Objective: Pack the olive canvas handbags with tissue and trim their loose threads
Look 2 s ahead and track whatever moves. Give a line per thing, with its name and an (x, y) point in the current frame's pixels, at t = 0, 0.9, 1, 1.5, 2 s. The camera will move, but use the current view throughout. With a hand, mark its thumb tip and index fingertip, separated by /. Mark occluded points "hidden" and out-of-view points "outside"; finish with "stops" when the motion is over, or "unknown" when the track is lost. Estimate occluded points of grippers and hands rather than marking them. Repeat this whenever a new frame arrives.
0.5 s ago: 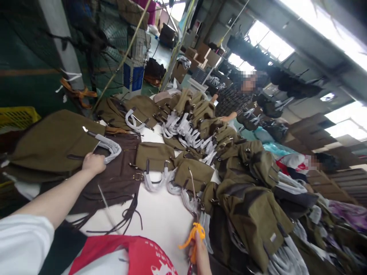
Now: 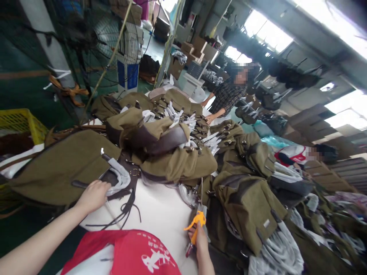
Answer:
olive canvas handbag with wrapped handles: (63, 168) (66, 189) stops
orange air blow gun: (198, 221) (209, 235) (211, 237) (223, 253) (223, 253)
olive canvas handbag with wrapped handles: (123, 126) (136, 122) (138, 121) (85, 124) (152, 214)
left hand: (104, 193)/(108, 191) (132, 128)/(121, 117) (131, 122)/(125, 117) (16, 100)/(4, 64) (150, 194)/(148, 176)

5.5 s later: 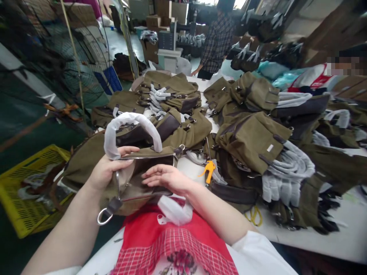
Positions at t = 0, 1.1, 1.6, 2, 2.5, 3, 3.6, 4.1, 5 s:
right hand: (149, 179)/(144, 176) (126, 222)/(123, 224) (116, 211)/(114, 210) (135, 192)/(142, 198) (139, 189)/(147, 197) (142, 192)/(147, 199) (127, 202)/(123, 204) (137, 198)/(128, 193) (141, 183)/(135, 182)

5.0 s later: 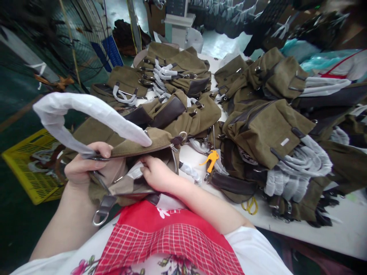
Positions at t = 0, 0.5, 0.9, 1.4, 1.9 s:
olive canvas handbag with wrapped handles: (135, 168) (133, 168) (135, 169) (134, 169) (123, 166)
left hand: (101, 162)/(104, 155) (105, 152)/(108, 143) unknown
right hand: (141, 169)/(135, 167) (144, 167)/(137, 164) (141, 167)/(136, 169) (137, 177)/(133, 176) (132, 190)/(131, 196)

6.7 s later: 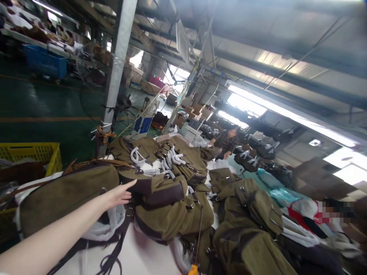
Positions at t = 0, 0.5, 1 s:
olive canvas handbag with wrapped handles: (159, 188) (154, 179) (160, 228)
left hand: (136, 181)/(133, 189) (148, 192)/(146, 193) unknown

